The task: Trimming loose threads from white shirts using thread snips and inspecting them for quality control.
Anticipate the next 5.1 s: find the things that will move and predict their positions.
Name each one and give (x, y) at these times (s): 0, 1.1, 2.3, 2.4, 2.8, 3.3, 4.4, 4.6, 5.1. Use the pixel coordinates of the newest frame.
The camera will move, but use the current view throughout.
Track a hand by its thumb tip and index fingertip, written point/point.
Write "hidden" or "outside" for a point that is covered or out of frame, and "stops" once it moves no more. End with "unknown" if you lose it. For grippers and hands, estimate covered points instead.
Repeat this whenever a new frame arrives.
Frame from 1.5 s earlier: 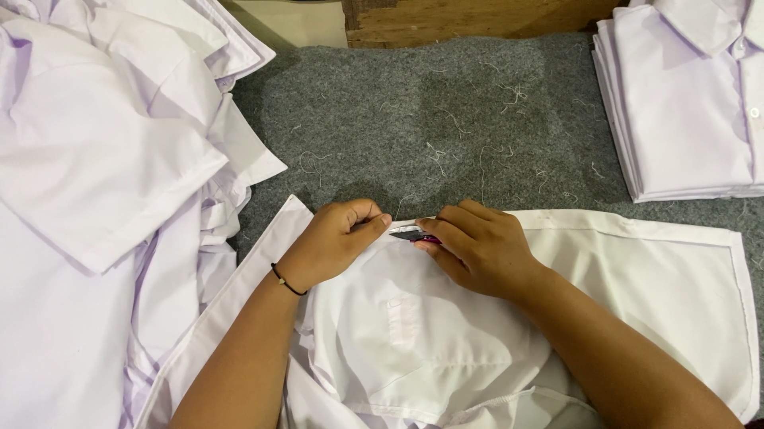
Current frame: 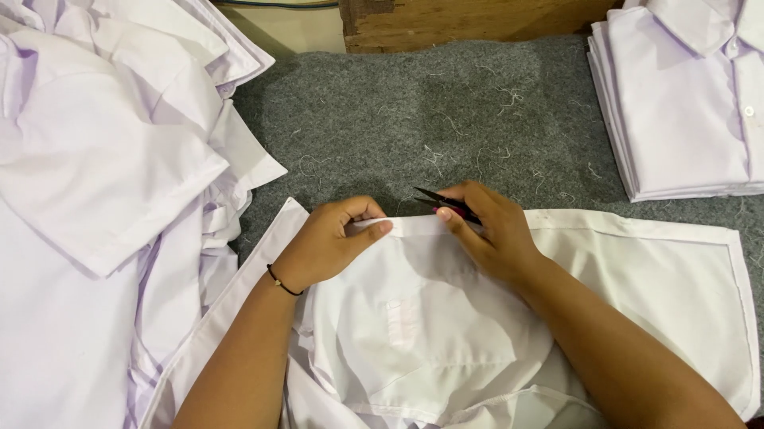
black and pink thread snips: (449, 204) (519, 190) (505, 228) (504, 229) (502, 229) (500, 232) (516, 230) (514, 230) (507, 231)
white shirt with blue collar label: (460, 346) (471, 357) (486, 345) stops
left hand: (386, 226)/(385, 227) (453, 235)/(455, 216) (467, 235)/(467, 225) (466, 234)/(468, 225) (465, 237)/(468, 225) (467, 235)/(470, 226) (464, 221)/(472, 229) stops
right hand: (441, 209)/(437, 197) (528, 170)/(514, 204) (521, 220)/(528, 244) (519, 220)/(528, 245) (517, 221)/(531, 247) (515, 222)/(529, 248) (510, 236)/(511, 222) (508, 234)/(512, 221) (502, 234)/(508, 224)

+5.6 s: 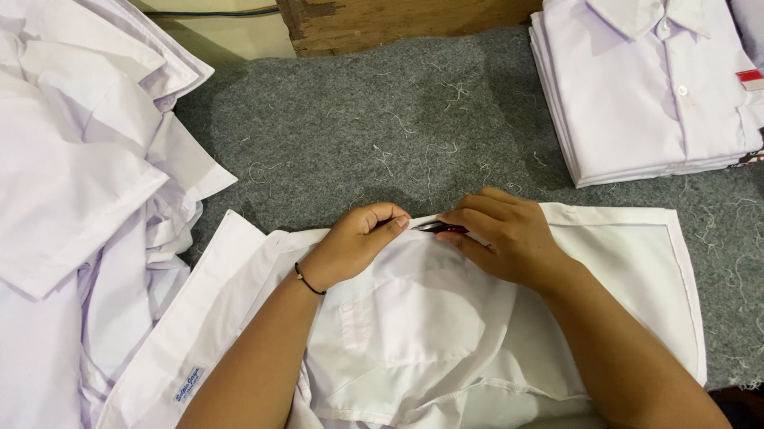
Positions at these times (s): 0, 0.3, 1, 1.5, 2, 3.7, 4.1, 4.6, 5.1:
black and pink thread snips: (444, 228) (471, 215) (486, 187) (468, 207) (461, 210) (541, 162) (539, 162) (552, 167) (576, 109)
white shirt with blue collar label: (424, 346) (424, 346) (427, 348) (425, 354) (427, 355) (421, 341) (422, 341) (411, 356) (407, 359)
left hand: (404, 218)/(411, 233) (405, 221)/(413, 227) (391, 237)/(396, 225) (458, 263)/(462, 246) (454, 274)/(457, 263) unknown
right hand: (439, 229)/(442, 221) (454, 217)/(456, 202) (493, 185)/(491, 207) (478, 211)/(471, 219) (468, 215)/(465, 222) (539, 167)/(549, 179) (537, 165)/(546, 178) (542, 162)/(558, 182) (567, 114)/(588, 124)

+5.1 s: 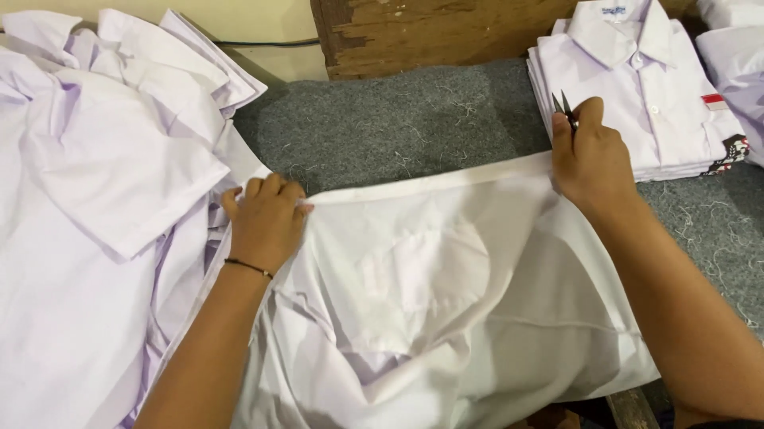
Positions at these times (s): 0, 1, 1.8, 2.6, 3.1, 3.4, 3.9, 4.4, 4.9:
black and pink thread snips: (567, 114) (420, 217) (416, 225) (411, 225) (398, 231) (389, 238) (388, 238) (397, 227) (404, 221)
white shirt with blue collar label: (430, 316) (424, 300) (420, 290) stops
left hand: (303, 206)/(302, 205) (375, 233)/(373, 232) (378, 225)/(378, 226) (380, 219)/(381, 224) (372, 204)/(374, 211) (373, 204)/(374, 211) (376, 206)/(375, 212) (356, 191)/(356, 187) (357, 228)/(360, 212)
right hand: (560, 118)/(577, 127) (413, 224)/(410, 207) (415, 231)/(415, 221) (412, 226)/(412, 221) (394, 237)/(396, 224) (386, 241)/(388, 232) (385, 239)/(386, 235) (390, 230)/(390, 224) (395, 221)/(393, 220)

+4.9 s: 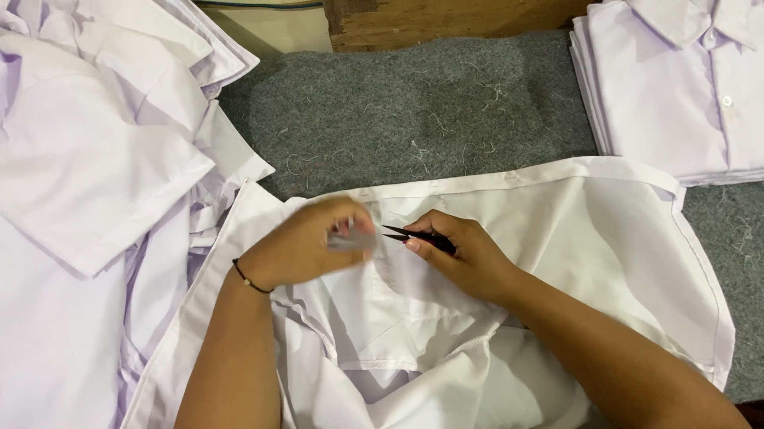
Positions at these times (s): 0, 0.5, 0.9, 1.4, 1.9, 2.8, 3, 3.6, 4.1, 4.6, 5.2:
black and pink thread snips: (421, 238) (417, 241) (412, 248) (417, 243) (419, 242) (417, 245) (417, 244) (413, 252) (402, 259) stops
left hand: (365, 247)/(369, 225) (369, 264)/(366, 259) (363, 234)/(361, 245) (347, 211)/(355, 188) (369, 266)/(368, 261) (365, 265)/(365, 259) (365, 263)/(366, 259) (364, 268)/(365, 257) (369, 259)/(367, 258) (372, 252)/(370, 256) (371, 246)/(368, 252)
right hand: (411, 238)/(408, 236) (407, 241)/(407, 237) (404, 251)/(404, 241) (408, 245)/(407, 237) (408, 244)/(405, 237) (408, 245)/(404, 238) (406, 246)/(404, 237) (406, 256)/(405, 246) (401, 264)/(399, 253) (396, 259)/(396, 254) (396, 258)/(398, 253)

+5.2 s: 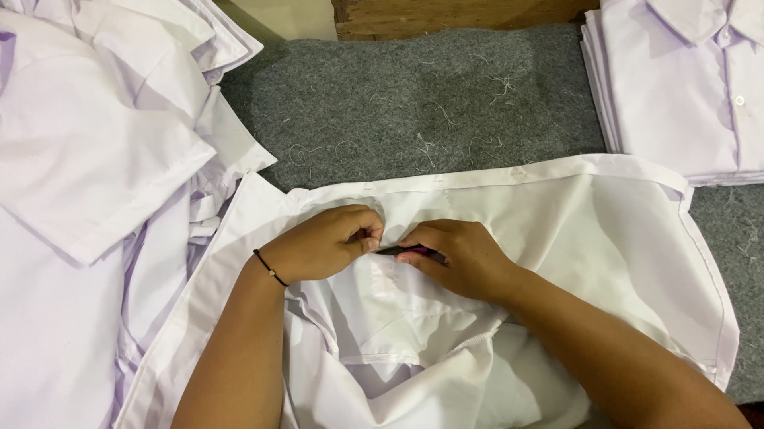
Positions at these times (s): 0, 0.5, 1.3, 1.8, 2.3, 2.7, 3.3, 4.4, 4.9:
black and pink thread snips: (408, 251) (425, 234) (429, 235) (441, 230) (461, 292) (459, 306) (454, 307) (411, 339) (464, 213)
left hand: (377, 240)/(373, 246) (349, 190)/(357, 177) (377, 257)/(374, 236) (406, 282)/(403, 266) (415, 337)/(411, 346) (401, 326)/(405, 342) (399, 317)/(406, 333) (340, 295)/(348, 299) (331, 191)/(318, 155)
right hand: (402, 253)/(403, 247) (416, 237)/(412, 230) (420, 238)/(416, 231) (432, 233)/(426, 222) (452, 318)/(444, 300) (450, 332)/(449, 312) (446, 330)/(437, 313) (405, 361)/(399, 341) (458, 219)/(455, 207)

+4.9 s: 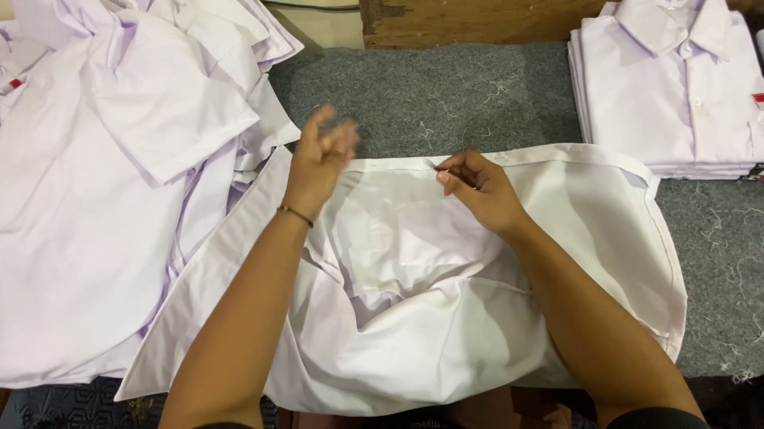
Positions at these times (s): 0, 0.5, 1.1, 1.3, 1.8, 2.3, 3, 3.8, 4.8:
black and pink thread snips: (446, 173) (508, 142) (537, 152) (555, 163) (585, 85) (608, 208) (672, 257) (636, 283) (605, 194)
white shirt with blue collar label: (415, 288) (421, 285) (408, 278) (410, 279) (414, 247) (411, 259) (409, 271) (385, 288) (401, 290)
left hand: (343, 145)/(335, 118) (355, 180)/(346, 169) (301, 172)/(291, 171) (303, 173)/(293, 169) (303, 123)/(295, 122) (380, 277)/(381, 250) (343, 306)/(340, 289) (343, 322)/(328, 302) (414, 297)/(403, 286)
right hand: (441, 176)/(440, 168) (492, 141)/(499, 141) (521, 173)/(532, 164) (550, 186)/(558, 172) (584, 99)/(592, 96) (587, 222)/(611, 220) (646, 271)/(666, 273) (617, 295)/(636, 299) (585, 212)/(608, 207)

